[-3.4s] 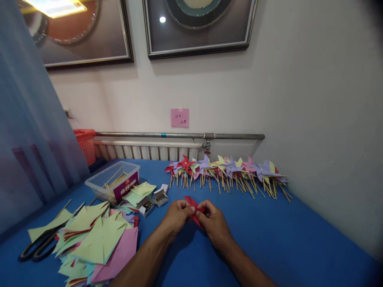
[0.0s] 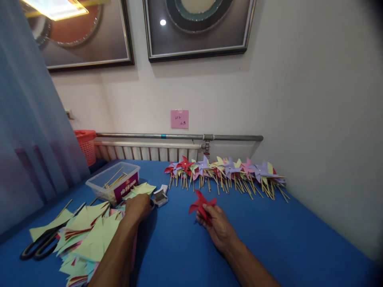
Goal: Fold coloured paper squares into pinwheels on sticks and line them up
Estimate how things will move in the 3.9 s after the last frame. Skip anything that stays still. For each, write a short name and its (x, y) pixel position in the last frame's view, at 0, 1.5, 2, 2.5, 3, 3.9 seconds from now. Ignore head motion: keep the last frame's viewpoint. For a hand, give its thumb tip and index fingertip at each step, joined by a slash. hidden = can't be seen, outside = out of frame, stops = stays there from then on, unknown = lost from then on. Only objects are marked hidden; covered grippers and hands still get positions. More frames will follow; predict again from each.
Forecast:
left hand: (148, 204)/(147, 206) (149, 203)/(148, 205) (151, 201)/(149, 205) (148, 202)/(149, 204) (151, 200)/(151, 203) (149, 199)/(151, 198)

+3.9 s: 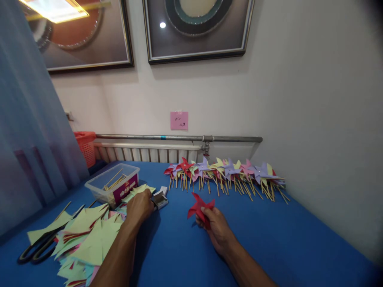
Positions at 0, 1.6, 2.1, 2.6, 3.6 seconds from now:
left hand: (148, 200)/(150, 199) (197, 212)/(197, 212) (199, 209)/(197, 213) (196, 209)/(195, 211) (196, 209)/(191, 209)
right hand: (199, 204)/(201, 211) (199, 205)/(198, 203) (195, 207)/(194, 204) stops

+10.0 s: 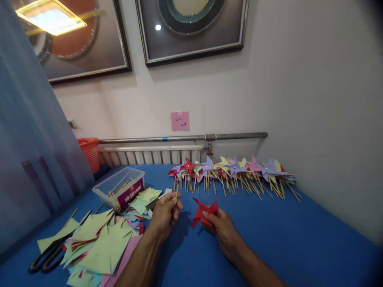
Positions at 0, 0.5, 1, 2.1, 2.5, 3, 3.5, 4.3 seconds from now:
thin wooden stick: (177, 196) (179, 211) hidden (183, 203) (192, 216) (194, 218) hidden hidden

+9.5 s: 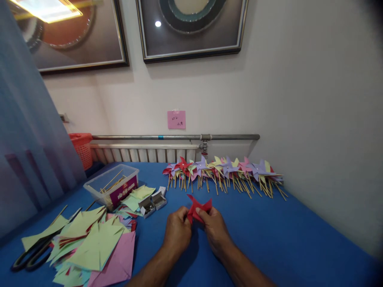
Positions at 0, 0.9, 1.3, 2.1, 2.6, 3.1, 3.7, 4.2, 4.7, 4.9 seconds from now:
red paper pinwheel: hidden (197, 210) (197, 210) (198, 210) (203, 205) (204, 204) (204, 203) (203, 202) (184, 189) (180, 187)
thin wooden stick: hidden hidden hidden hidden (191, 215) (192, 216) (195, 215) (196, 216) (183, 203) (181, 203)
left hand: (188, 218)/(192, 222) (189, 217)/(192, 221) (188, 217)/(192, 222) (188, 218)/(192, 223) (189, 216)/(191, 219) (189, 221)/(190, 224) (190, 221)/(191, 226) (194, 224)/(194, 227) (188, 209)/(182, 214) (188, 206)/(182, 212)

